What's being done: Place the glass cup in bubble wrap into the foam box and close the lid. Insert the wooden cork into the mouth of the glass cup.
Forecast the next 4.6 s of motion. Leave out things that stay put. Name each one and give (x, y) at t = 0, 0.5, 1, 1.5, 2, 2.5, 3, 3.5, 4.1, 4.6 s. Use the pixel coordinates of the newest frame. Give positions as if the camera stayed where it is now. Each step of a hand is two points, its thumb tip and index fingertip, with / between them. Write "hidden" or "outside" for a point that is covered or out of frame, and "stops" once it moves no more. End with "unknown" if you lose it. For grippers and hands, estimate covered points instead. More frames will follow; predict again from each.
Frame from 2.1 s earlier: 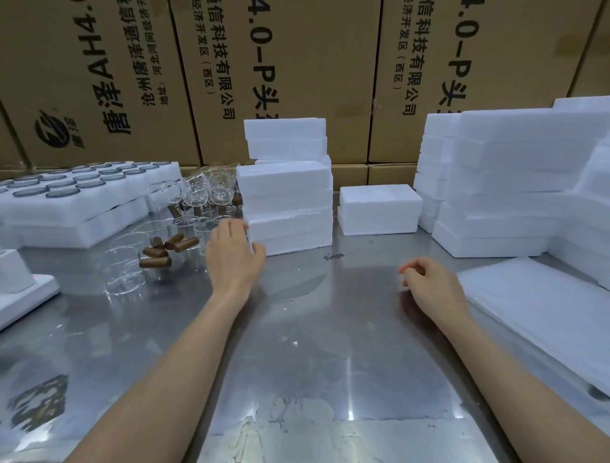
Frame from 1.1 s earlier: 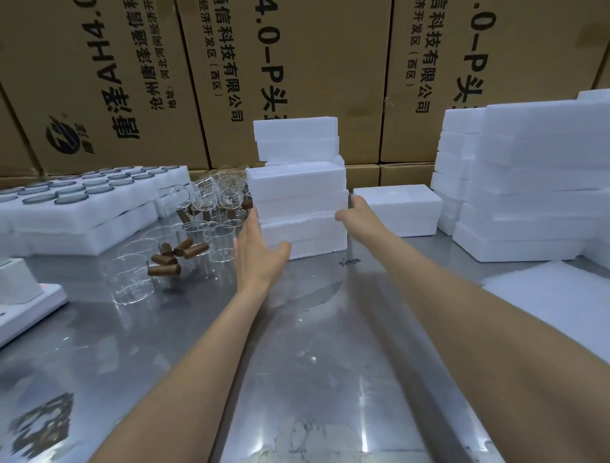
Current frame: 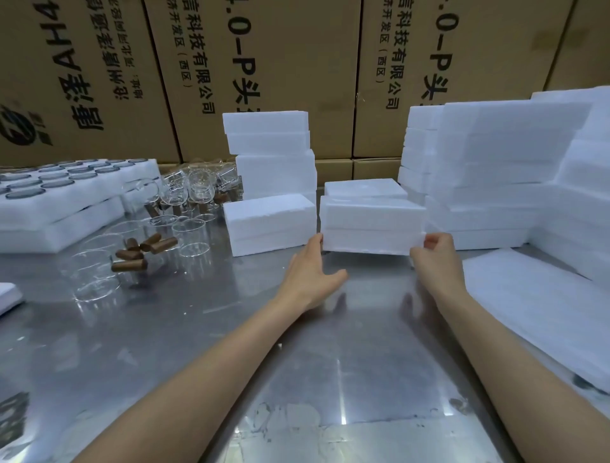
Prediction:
glass cup with wooden handle: (191, 238) (191, 238) (191, 238) (196, 245) (338, 214) (371, 255) (354, 248) (329, 253) (353, 244) (346, 244)
left hand: (345, 270)/(326, 237) (263, 227)/(273, 230) (212, 247)/(200, 217) (200, 238)/(193, 239) (334, 233)/(323, 233) (347, 256)/(345, 246) (372, 275)/(349, 219) (362, 245)/(333, 232) (340, 231)/(346, 219) (362, 260)/(345, 223)
right hand: (415, 250)/(421, 240) (424, 245)/(434, 231) (412, 248)/(412, 233) (408, 247)/(406, 231) (399, 221)/(387, 228) (386, 226)/(390, 240) (376, 238)/(370, 248) (356, 247)/(361, 257) (376, 235)/(381, 243) (369, 236)/(374, 245)

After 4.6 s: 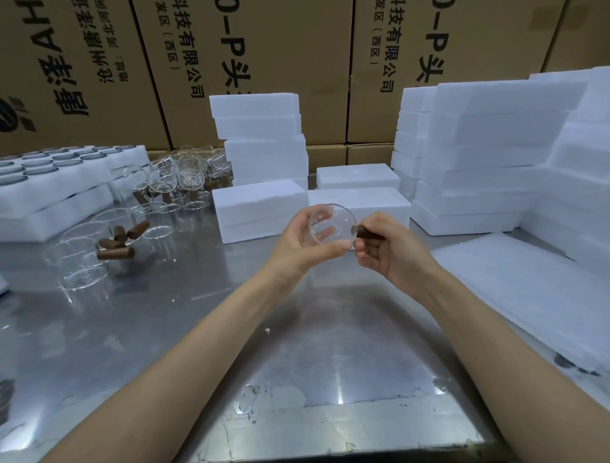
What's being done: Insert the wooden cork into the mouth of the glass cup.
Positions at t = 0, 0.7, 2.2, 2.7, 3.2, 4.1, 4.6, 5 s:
glass cup with wooden handle: (333, 228) (326, 236) (346, 225) (330, 232) (325, 224) (317, 234) (331, 230) (340, 231)
left hand: (349, 244)/(334, 208) (318, 201)/(330, 216) (342, 242)/(341, 199) (361, 244)/(325, 210) (325, 196)/(313, 197) (335, 239)/(327, 214) (340, 240)/(331, 200) (341, 245)/(334, 204)
right hand: (359, 220)/(363, 229) (347, 223)/(346, 234) (367, 217)/(371, 238) (352, 220)/(349, 243) (353, 215)/(344, 232) (343, 226)/(339, 256) (356, 214)/(377, 251) (373, 214)/(393, 246)

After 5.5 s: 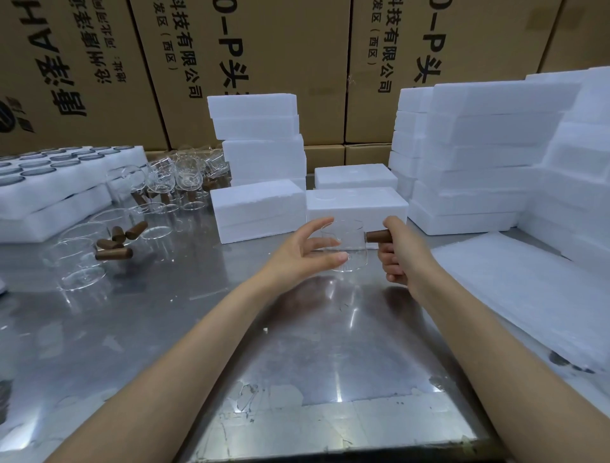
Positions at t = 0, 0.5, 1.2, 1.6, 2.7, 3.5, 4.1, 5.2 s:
glass cup with wooden handle: (344, 245) (336, 223) (342, 209) (353, 198) (352, 209) (336, 217) (345, 242) (346, 256)
left hand: (346, 258)/(337, 218) (339, 228)/(331, 206) (340, 231)/(323, 182) (346, 232)/(319, 181) (356, 242)/(325, 187) (331, 238)/(323, 193) (335, 252)/(330, 233) (340, 261)/(326, 235)
right hand: (382, 226)/(379, 252) (341, 223)/(331, 231) (350, 209)/(338, 222) (371, 193)/(330, 214) (370, 200)/(324, 227) (389, 193)/(377, 202) (393, 225)/(375, 231) (439, 253)/(433, 246)

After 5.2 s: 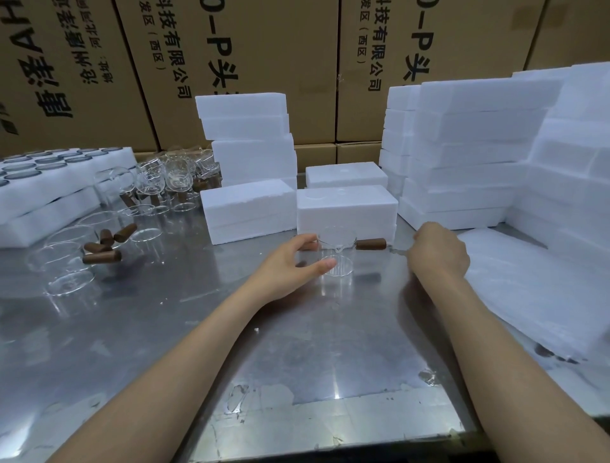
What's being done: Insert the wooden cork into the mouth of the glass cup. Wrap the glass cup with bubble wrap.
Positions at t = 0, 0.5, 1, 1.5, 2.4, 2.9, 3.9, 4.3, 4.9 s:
glass cup with wooden handle: (337, 254) (337, 254) (337, 254) (337, 255) (338, 256) (335, 255) (301, 261) (307, 218) (304, 237)
bubble wrap pouch: (524, 284) (521, 284) (504, 281) (353, 227) (300, 185) (300, 204) (298, 212) (296, 212) (296, 223)
left hand: (331, 259)/(316, 234) (334, 258)/(322, 233) (334, 255)/(324, 233) (299, 194)/(326, 208) (251, 171)/(245, 167) (291, 225)/(299, 212) (304, 227)/(296, 228) (285, 194)/(284, 196) (318, 209)/(314, 208)
right hand: (428, 249)/(423, 243) (425, 251)/(438, 236) (445, 208)/(436, 227) (306, 230)/(299, 226) (380, 199)/(364, 218) (360, 235)/(364, 248) (321, 237)/(327, 248) (336, 212)/(339, 216) (318, 226)/(324, 223)

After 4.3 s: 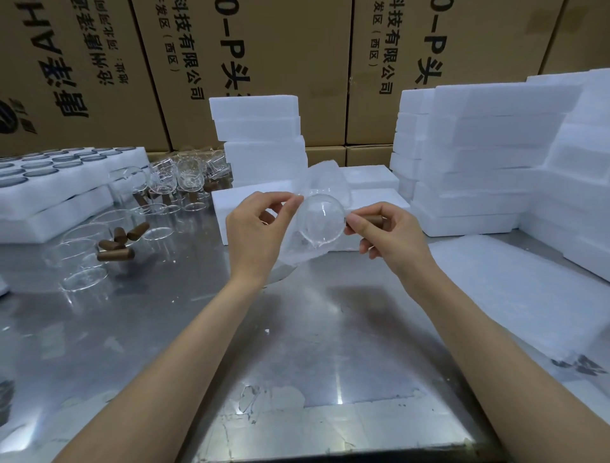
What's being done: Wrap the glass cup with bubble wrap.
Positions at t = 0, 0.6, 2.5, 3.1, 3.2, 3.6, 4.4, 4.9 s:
glass cup with wooden handle: (320, 221) (317, 239) (321, 218) (323, 215) (323, 215) (326, 225) (310, 240) (303, 228)
bubble wrap pouch: (313, 215) (311, 225) (358, 243) (358, 245) (359, 246) (366, 241) (347, 240) (334, 186)
left hand: (298, 196)/(297, 198) (331, 212)/(327, 211) (330, 232)/(322, 209) (281, 186)/(292, 175) (299, 198)/(305, 194) (313, 221)/(317, 203) (325, 252)/(312, 228) (305, 213)/(321, 215)
right hand: (349, 215)/(352, 219) (330, 228)/(337, 226) (353, 237)/(352, 242) (362, 231)/(363, 233) (352, 232)/(353, 231) (346, 221)/(341, 223) (357, 215)/(349, 220) (374, 188)/(367, 203)

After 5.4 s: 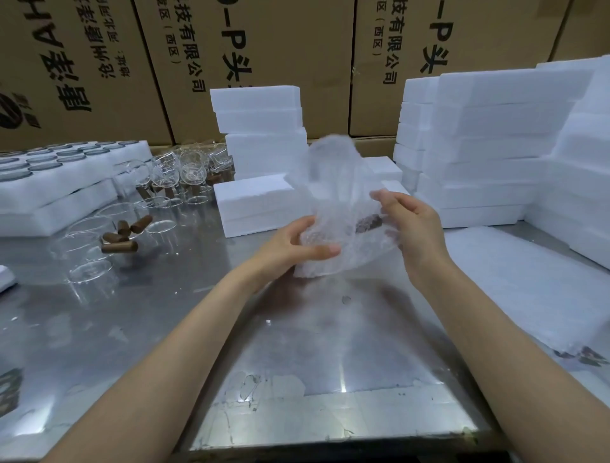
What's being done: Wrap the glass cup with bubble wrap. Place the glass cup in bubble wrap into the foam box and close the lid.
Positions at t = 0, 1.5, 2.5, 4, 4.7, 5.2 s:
white foam box lid: (386, 191) (386, 191) (386, 191) (386, 191) (363, 189) (275, 196)
glass cup with wooden handle: (332, 241) (331, 259) stops
bubble wrap pouch: (341, 210) (327, 248) (340, 257) stops
left hand: (339, 251)/(334, 222) (338, 246)/(334, 239) (345, 265)/(321, 259) (294, 208)/(306, 209) (302, 205)/(314, 205) (234, 195)/(236, 204)
right hand: (377, 190)/(370, 192) (329, 234)/(329, 234) (358, 219)/(337, 226) (405, 215)/(397, 215) (431, 185)/(417, 196) (349, 211)/(342, 209)

